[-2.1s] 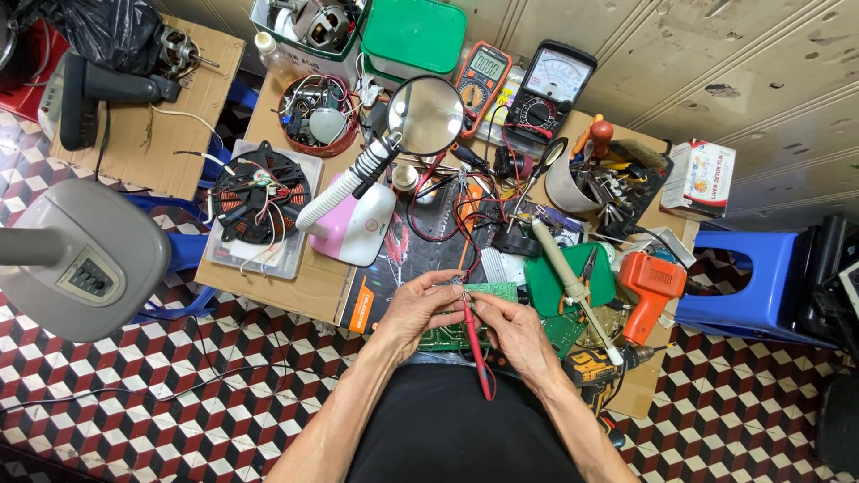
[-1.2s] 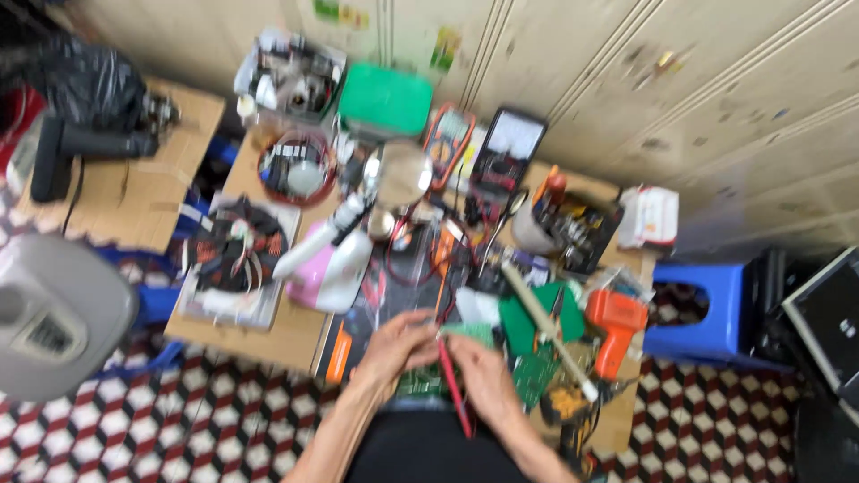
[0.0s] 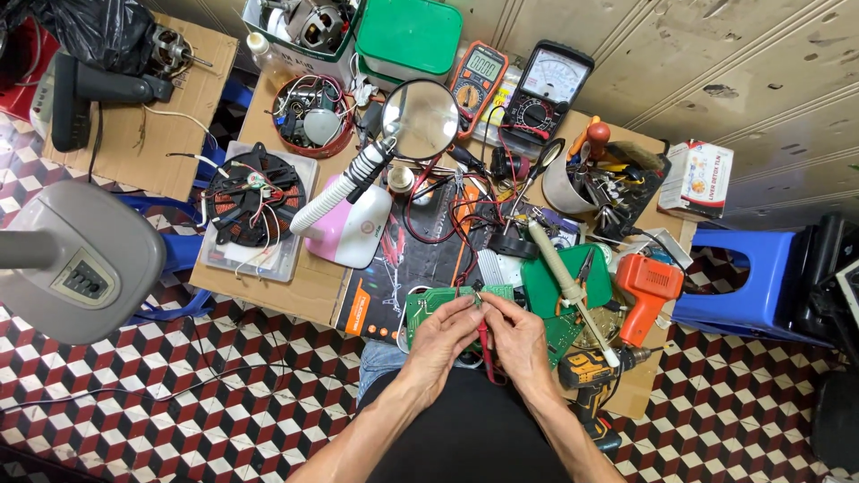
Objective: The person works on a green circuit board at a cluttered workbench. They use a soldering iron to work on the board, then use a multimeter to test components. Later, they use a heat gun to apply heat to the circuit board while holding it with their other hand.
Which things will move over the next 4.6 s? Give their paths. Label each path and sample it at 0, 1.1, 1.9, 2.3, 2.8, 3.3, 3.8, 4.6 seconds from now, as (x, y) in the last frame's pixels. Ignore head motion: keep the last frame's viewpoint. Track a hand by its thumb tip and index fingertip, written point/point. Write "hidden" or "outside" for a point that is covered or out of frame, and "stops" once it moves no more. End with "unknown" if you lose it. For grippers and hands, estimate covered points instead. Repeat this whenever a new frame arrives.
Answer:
red multimeter probe: (485, 345) (451, 330) (452, 329) (454, 323) (457, 321) (454, 325) (392, 248) (376, 265)
black multimeter probe: (494, 311) (500, 309) (497, 307) (496, 303) (497, 305) (497, 306) (495, 306) (465, 260)
small black electronic component: (476, 287) (477, 274) (476, 271) (477, 266) (478, 267) (475, 269) hidden hidden
left hand: (473, 312)/(474, 301) (465, 291)/(476, 285) (466, 289)/(473, 284) (467, 285)/(476, 279) (468, 286)/(476, 281) (463, 285)/(472, 281) (412, 252)/(421, 249) (420, 275)/(423, 271)
right hand: (486, 309)/(479, 295) (492, 300)/(486, 280) (489, 300)/(482, 282) (493, 295)/(486, 275) (493, 295)/(487, 279) (489, 298)/(482, 281) (486, 299)/(479, 282) (475, 289)/(452, 273)

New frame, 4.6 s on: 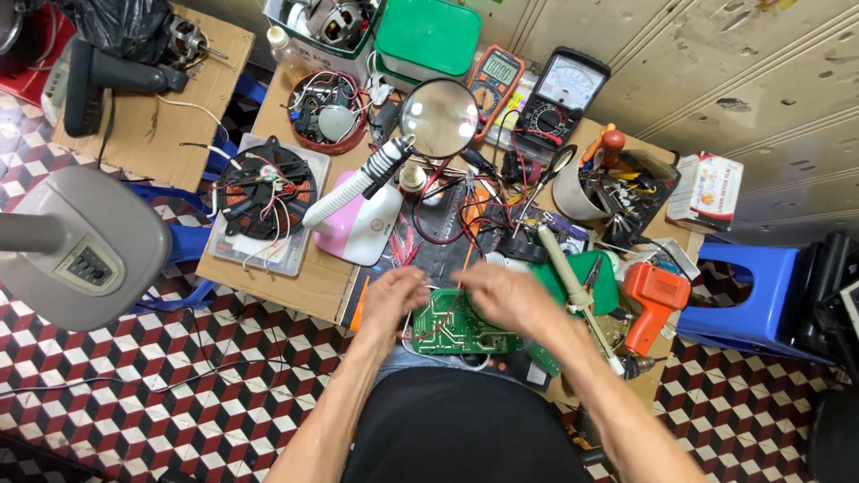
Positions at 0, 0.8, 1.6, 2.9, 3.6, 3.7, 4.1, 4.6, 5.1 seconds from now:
green circuit board: (464, 323) (460, 325) (454, 318) (471, 314) (552, 295) (572, 306) (582, 301) stops
small black electronic component: hidden hidden hidden hidden (514, 319) (521, 319) (567, 352) (559, 357) (561, 361)
left hand: (421, 276)/(423, 272) (395, 327)/(399, 329) (342, 285)/(342, 283) (408, 288)/(410, 290) (505, 321)/(511, 318) (507, 320)/(511, 315) (561, 360)/(552, 352) (557, 364)/(543, 352) (566, 381)/(564, 353)
right hand: (477, 292)/(454, 276) (509, 301)/(516, 293) (506, 290)/(509, 287) (525, 320)/(526, 315) (571, 267)/(549, 269) (581, 263)/(550, 259) (577, 254)/(540, 238) (592, 254)/(520, 245) (594, 250)/(508, 248)

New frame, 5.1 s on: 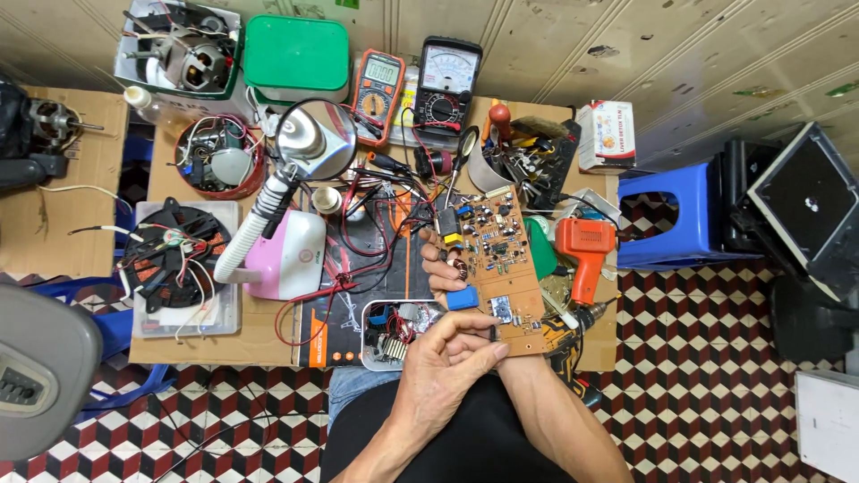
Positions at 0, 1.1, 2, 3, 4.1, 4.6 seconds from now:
green circuit board: (495, 272) (490, 275) (483, 278) (467, 274) (464, 273) (484, 267)
left hand: (499, 351)/(495, 324) (505, 349)/(500, 330) (498, 348)/(498, 325) (482, 346)/(479, 322) (418, 313)/(426, 301) (430, 318)/(428, 297)
right hand: (503, 217)/(423, 238) (512, 226)/(422, 241) (478, 234)/(422, 249) (468, 245)/(436, 252) (502, 238)/(495, 250) (508, 241)/(521, 234)

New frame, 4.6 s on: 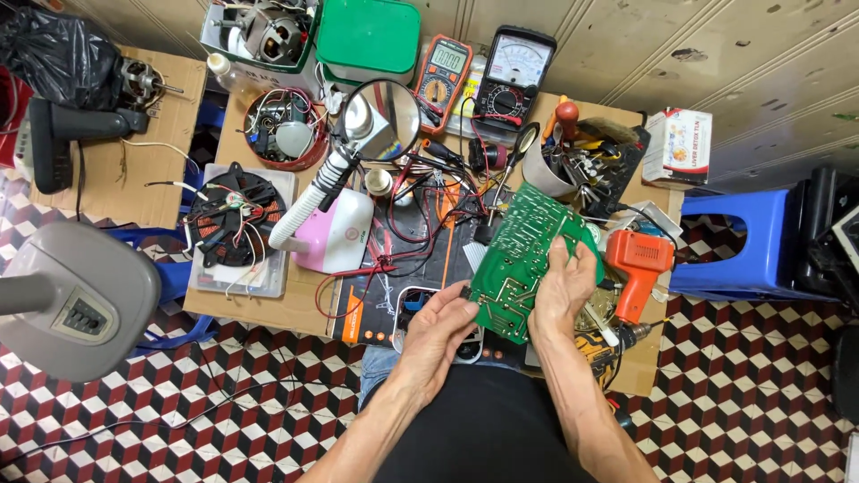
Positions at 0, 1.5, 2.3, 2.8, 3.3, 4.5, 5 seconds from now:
green circuit board: (529, 264) (479, 272) (486, 266) (496, 267) stops
left hand: (470, 307)/(469, 286) (401, 273)/(413, 263) (429, 273)/(431, 253) (431, 271)/(437, 254) (432, 273)/(435, 251) (421, 267)/(434, 257) (422, 265)/(433, 262)
right hand: (557, 241)/(571, 236) (517, 275)/(516, 284) (536, 278)/(529, 278) (546, 284)/(539, 278) (550, 284)/(544, 279) (545, 289)/(540, 287) (546, 290)/(538, 279)

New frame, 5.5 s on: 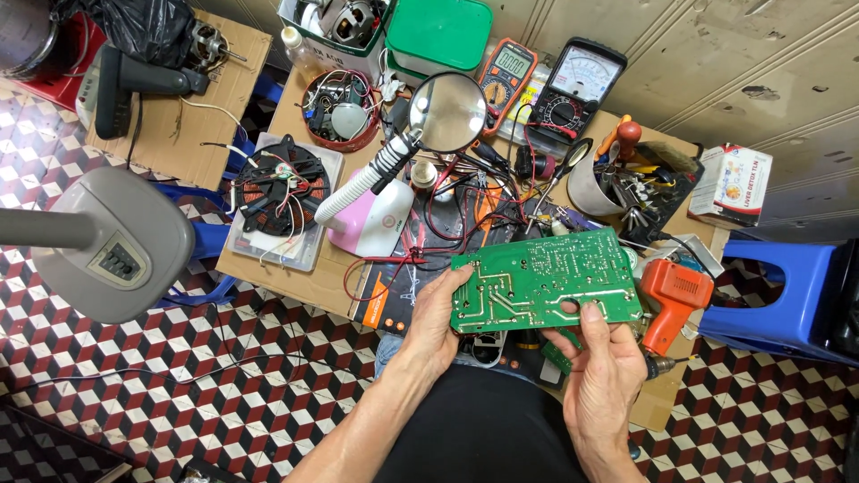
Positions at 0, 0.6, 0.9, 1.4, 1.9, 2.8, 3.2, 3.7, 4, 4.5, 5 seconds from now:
green circuit board: (544, 282) (542, 277) (548, 281) (521, 283) (459, 258) (473, 270) (493, 275) (502, 277) (501, 279) (515, 282) (533, 281)
orange soldering gun: (675, 294) (675, 294) (675, 294) (676, 287) (738, 340) (722, 327) (722, 325) (719, 323) (708, 321) (706, 319) (742, 374)
left hand: (467, 269)/(479, 267) (477, 268)/(481, 257) (491, 272)/(495, 254) (471, 269)/(477, 253) (409, 260)/(411, 247) (431, 264)/(435, 251) (451, 264)/(453, 249) (461, 263)/(463, 249) (460, 266)/(464, 252) (466, 270)/(469, 255) (478, 267)/(483, 250)
right hand: (594, 310)/(583, 304) (590, 311)/(583, 304) (603, 316)/(592, 308) (650, 311)/(691, 309) (688, 344)/(701, 330) (678, 319)/(673, 328) (675, 313)/(669, 324) (674, 312)/(669, 319) (665, 311)/(665, 317) (663, 312)/(660, 326) (663, 352)/(693, 334)

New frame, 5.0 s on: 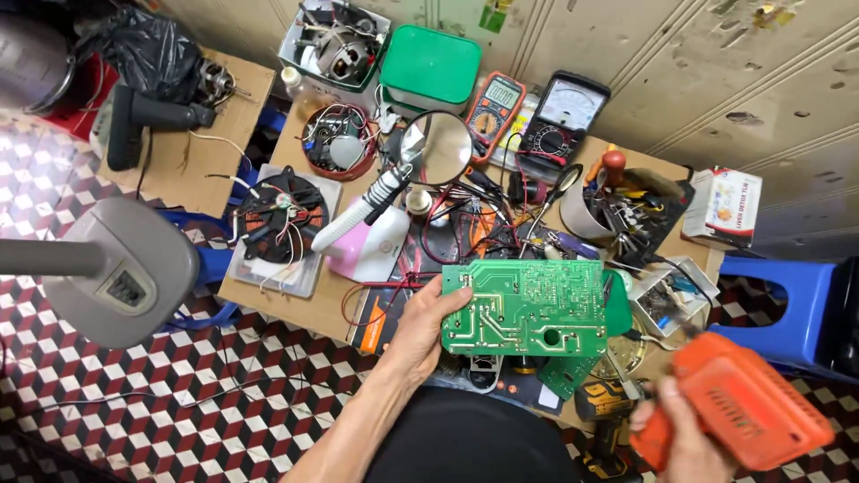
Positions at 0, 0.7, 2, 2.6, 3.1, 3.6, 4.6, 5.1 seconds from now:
orange soldering gun: (738, 405) (578, 366) (578, 359) (588, 353) (578, 353) (573, 360) (578, 356) (584, 363)
right hand: (658, 381)/(689, 363) (525, 378)/(529, 376) (526, 370)/(529, 366) (535, 363)/(530, 353) (526, 365)/(529, 353) (526, 377)/(529, 365) (527, 368)/(531, 351) (532, 375)/(532, 371)

